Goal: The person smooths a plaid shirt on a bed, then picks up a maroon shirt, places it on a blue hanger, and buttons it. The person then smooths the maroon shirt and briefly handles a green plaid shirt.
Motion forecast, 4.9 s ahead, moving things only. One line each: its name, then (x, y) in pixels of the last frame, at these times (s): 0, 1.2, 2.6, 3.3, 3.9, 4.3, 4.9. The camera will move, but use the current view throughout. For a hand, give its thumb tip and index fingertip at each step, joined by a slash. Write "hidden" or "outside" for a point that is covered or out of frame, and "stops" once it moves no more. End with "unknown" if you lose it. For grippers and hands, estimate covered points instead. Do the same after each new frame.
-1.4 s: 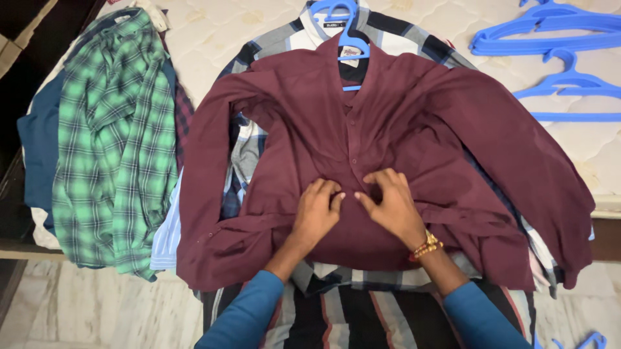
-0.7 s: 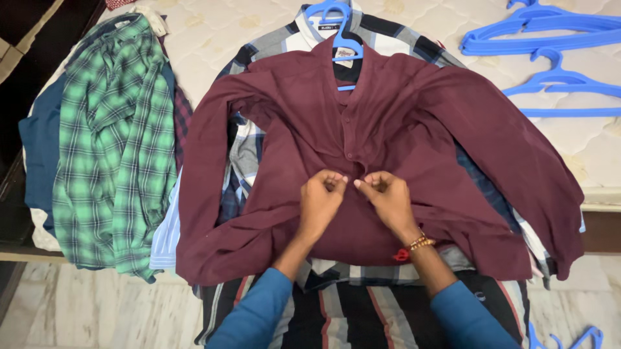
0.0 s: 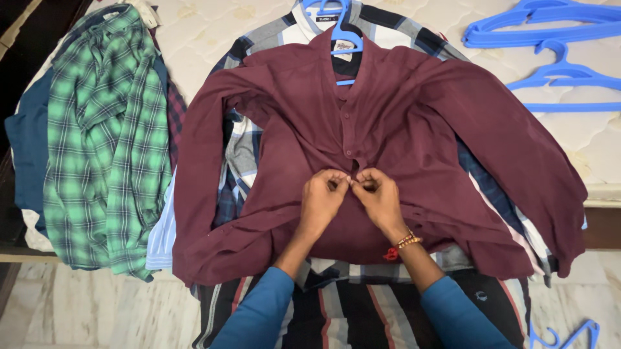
maroon button-up shirt: (350, 161) (350, 161) (350, 176) (350, 173) (352, 168) (348, 170) (344, 171)
blue plastic hanger: (346, 44) (346, 44) (346, 44) (353, 61) (364, 26) (346, 22) (341, 57)
left hand: (346, 178)/(343, 175) (347, 177)/(347, 185) (306, 92)/(304, 47) (298, 92)/(286, 63) (280, 91)/(270, 75) (261, 93)/(251, 78) (234, 108)/(241, 105)
right hand: (354, 183)/(357, 180) (350, 185)/(354, 181) (383, 80)/(384, 59) (393, 88)/(404, 63) (419, 64)/(443, 70) (438, 86)/(434, 58) (484, 79)/(480, 81)

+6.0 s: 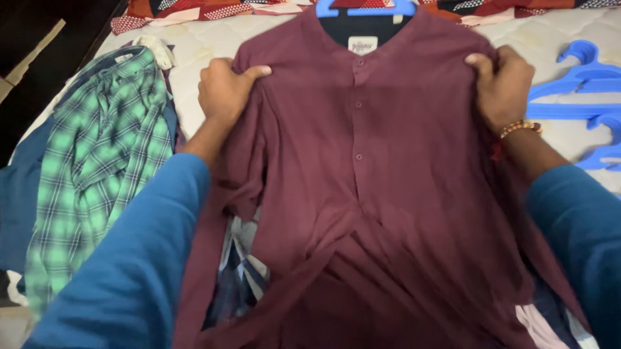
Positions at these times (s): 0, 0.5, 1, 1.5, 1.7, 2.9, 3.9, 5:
maroon button-up shirt: (360, 189) (357, 192) (357, 203) (355, 201) (352, 202) (356, 200) (355, 198) (349, 200)
blue plastic hanger: (365, 6) (358, 45) (358, 60) stops
left hand: (268, 73)/(238, 81) (271, 99)/(254, 75) (284, 155)/(274, 120) (322, 262)/(311, 254) (318, 263)/(306, 253) (357, 241)/(358, 238) (354, 241)/(355, 243) (357, 240)/(353, 240)
right hand: (469, 61)/(491, 78) (443, 92)/(455, 87) (425, 148)/(431, 128) (391, 250)/(394, 235) (396, 251)/(400, 242) (365, 246)/(367, 242) (364, 249)/(364, 245) (370, 247)/(364, 242)

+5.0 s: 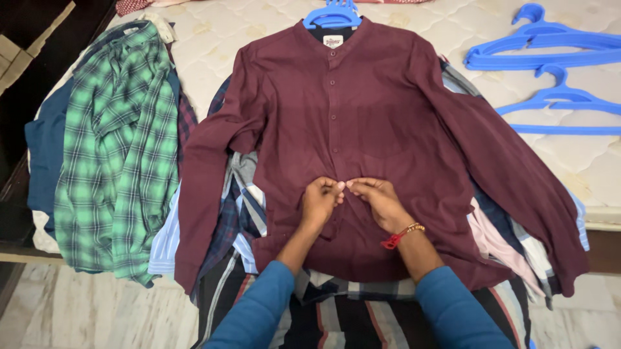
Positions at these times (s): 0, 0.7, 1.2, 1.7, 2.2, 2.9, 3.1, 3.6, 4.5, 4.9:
maroon button-up shirt: (336, 150) (340, 151) (341, 152) (343, 142) (343, 152) (344, 126) (343, 130) stops
left hand: (342, 183)/(340, 184) (268, 162)/(260, 159) (241, 181)/(237, 182) (227, 173)/(204, 155) (284, 173)/(282, 149) (275, 105)/(266, 105) (274, 111)/(273, 102) (340, 152)/(340, 147) (339, 161)/(334, 158) (342, 159)/(344, 158)
right hand: (354, 186)/(349, 183) (445, 167)/(471, 152) (487, 140)/(494, 143) (490, 133)/(488, 137) (428, 171)/(427, 151) (432, 85)/(442, 79) (421, 98)/(426, 88) (357, 155)/(356, 149) (357, 159)/(358, 156) (352, 161)/(353, 159)

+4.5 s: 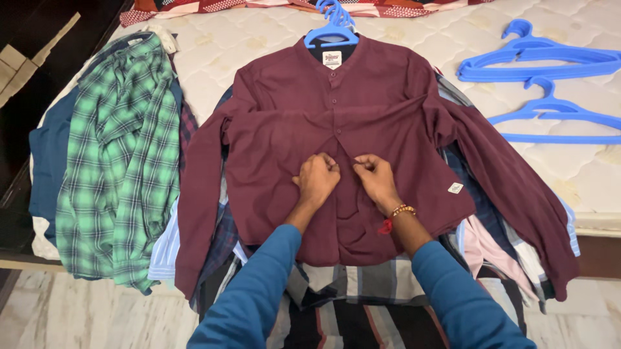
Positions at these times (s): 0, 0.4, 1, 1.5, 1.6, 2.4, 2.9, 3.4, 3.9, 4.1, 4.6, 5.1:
left hand: (336, 166)/(331, 163) (340, 164)/(341, 163) (340, 166)/(342, 165) (340, 167)/(341, 170) (343, 165)/(341, 172) (342, 170)/(338, 166) (339, 183)/(333, 176) (332, 203)/(328, 199) (340, 202)/(337, 199) (346, 200)/(347, 201) stops
right hand: (354, 165)/(355, 162) (349, 166)/(351, 164) (354, 166)/(348, 163) (347, 169)/(348, 169) (345, 170)/(348, 170) (351, 170)/(347, 168) (348, 179)/(352, 169) (352, 206)/(360, 198) (358, 200)/(361, 198) (356, 202)/(357, 199) stops

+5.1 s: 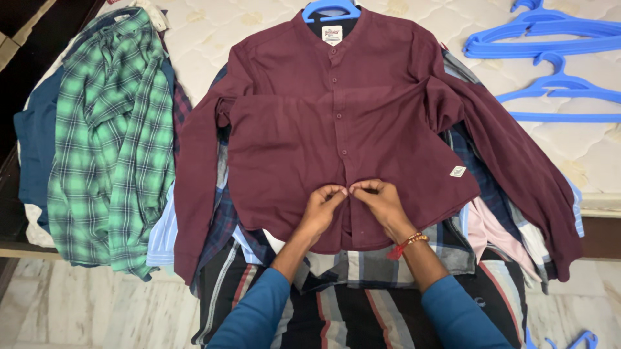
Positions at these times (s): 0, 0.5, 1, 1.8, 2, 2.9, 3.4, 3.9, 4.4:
maroon button-up shirt: (341, 133) (340, 134) (339, 136) (340, 133) (343, 135) (348, 154) (346, 153) (345, 147) (339, 136)
left hand: (344, 192)/(347, 192) (348, 189)/(345, 195) (345, 191)/(343, 194) (244, 170)/(226, 164) (236, 171)/(224, 172) (229, 231)/(222, 228) (215, 148)/(203, 152) (279, 138)/(264, 94) (247, 83)/(230, 60)
right hand: (355, 190)/(353, 188) (351, 195)/(353, 191) (354, 196)/(352, 195) (435, 157)/(448, 154) (465, 160)/(474, 167) (476, 222)/(481, 219) (485, 170)/(510, 170) (399, 123)/(406, 79) (418, 64)/(434, 41)

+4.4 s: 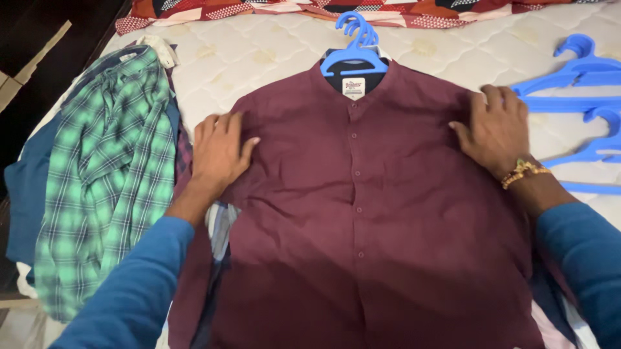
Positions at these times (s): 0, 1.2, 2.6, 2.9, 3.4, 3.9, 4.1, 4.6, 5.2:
maroon button-up shirt: (358, 202) (362, 178) (358, 204) stops
blue plastic hanger: (353, 55) (361, 16) (359, 38) stops
left hand: (256, 142)/(238, 117) (283, 75)/(269, 38) (258, 220)/(236, 187) (232, 225)/(220, 221) (227, 215)/(218, 218) (229, 222)/(210, 209) (228, 220)/(210, 200) (275, 219)/(258, 178) (274, 218)/(259, 180)
right hand: (452, 125)/(473, 101) (433, 68)/(449, 36) (481, 233)/(516, 190) (508, 253)/(526, 252) (527, 245)/(533, 233) (534, 246)/(538, 239) (534, 231)/(548, 222) (442, 243)/(466, 179) (439, 241)/(459, 173)

